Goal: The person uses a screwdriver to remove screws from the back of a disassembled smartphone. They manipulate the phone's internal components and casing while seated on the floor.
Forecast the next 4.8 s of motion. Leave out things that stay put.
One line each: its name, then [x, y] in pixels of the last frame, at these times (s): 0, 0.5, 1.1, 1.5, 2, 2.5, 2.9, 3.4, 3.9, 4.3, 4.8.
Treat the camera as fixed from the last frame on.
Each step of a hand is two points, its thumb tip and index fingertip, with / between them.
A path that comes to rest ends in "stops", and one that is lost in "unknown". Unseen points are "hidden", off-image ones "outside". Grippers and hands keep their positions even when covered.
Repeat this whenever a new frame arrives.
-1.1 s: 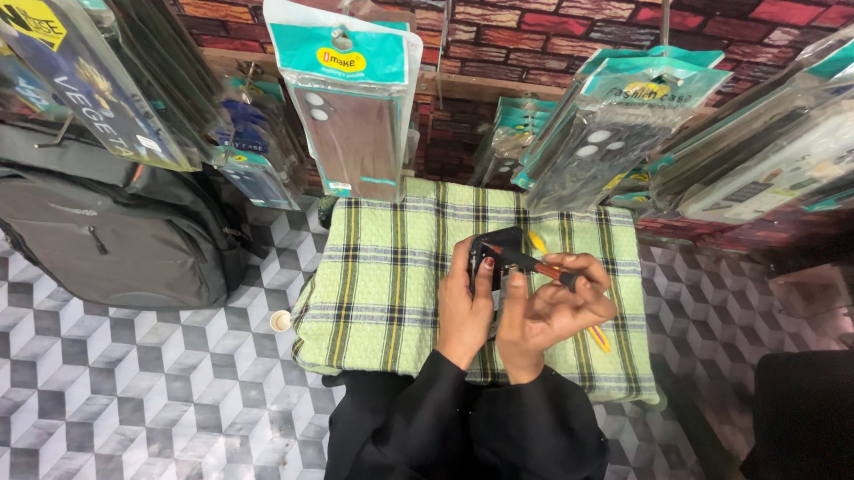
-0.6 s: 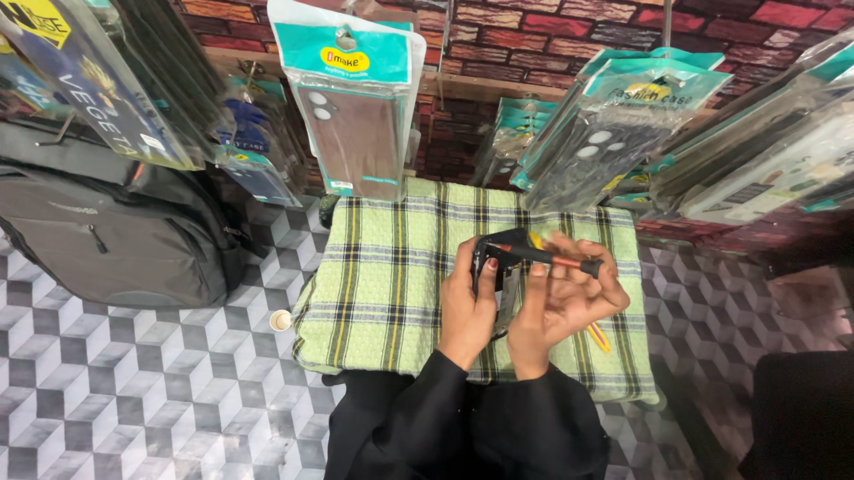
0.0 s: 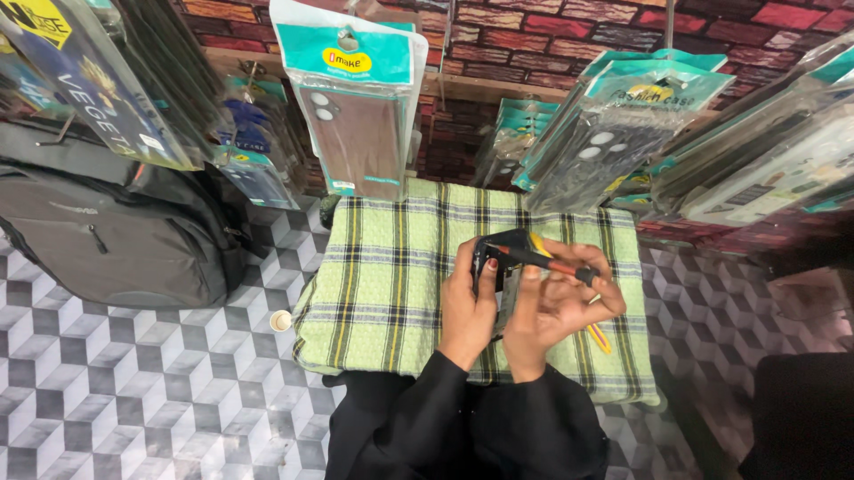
disassembled black smartphone: [504, 280] [504, 280] [505, 280] [504, 275] [498, 270] [490, 294] stops
black and orange screwdriver: [544, 261] [546, 263] [553, 253] [560, 252] [553, 246] [530, 259] [528, 259] [531, 260] [533, 257] [531, 264] [531, 267]
left hand: [490, 257]/[484, 235] [490, 259]/[484, 237] [490, 259]/[484, 237] [495, 257]/[492, 238] [487, 256]/[483, 235] [470, 258]/[471, 226] [470, 256]/[471, 237] [473, 256]/[478, 240] [480, 259]/[483, 240] [472, 261]/[477, 236] [474, 262]/[474, 235]
right hand: [530, 266]/[593, 275] [528, 260]/[595, 274] [536, 259]/[604, 261] [551, 257]/[625, 258] [536, 248]/[541, 224] [491, 261]/[513, 238] [487, 262]/[510, 242] [489, 268]/[514, 245] [493, 267]/[516, 246] [491, 268]/[506, 240] [486, 283]/[511, 239]

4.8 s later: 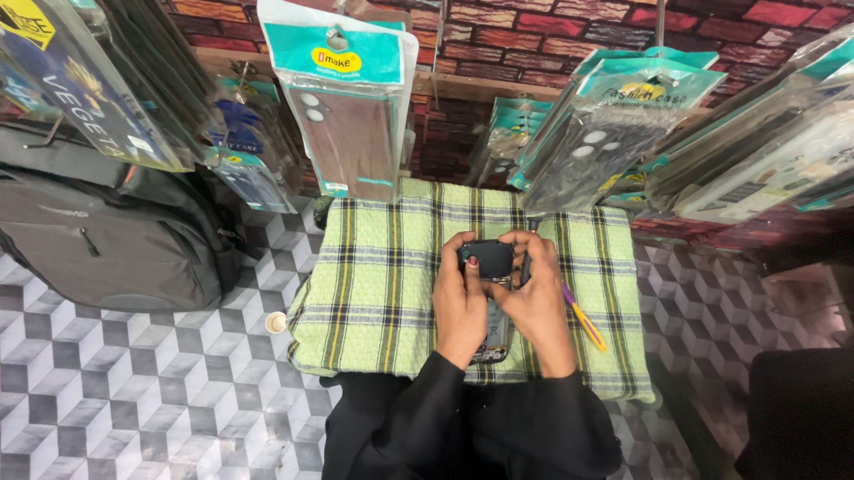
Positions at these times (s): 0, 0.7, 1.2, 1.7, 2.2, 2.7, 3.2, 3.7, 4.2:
black and orange screwdriver: [526, 267] [528, 269] [537, 258] [535, 251] [536, 263] [529, 265] [523, 268] [527, 265] [520, 266]
right hand: [482, 283]/[506, 239] [484, 287]/[498, 242] [534, 257]/[559, 209] [514, 257]/[567, 232] [521, 268]/[576, 250] [512, 270]/[564, 254] [502, 280]/[548, 265] [518, 272]/[566, 259] [520, 274]/[558, 264]

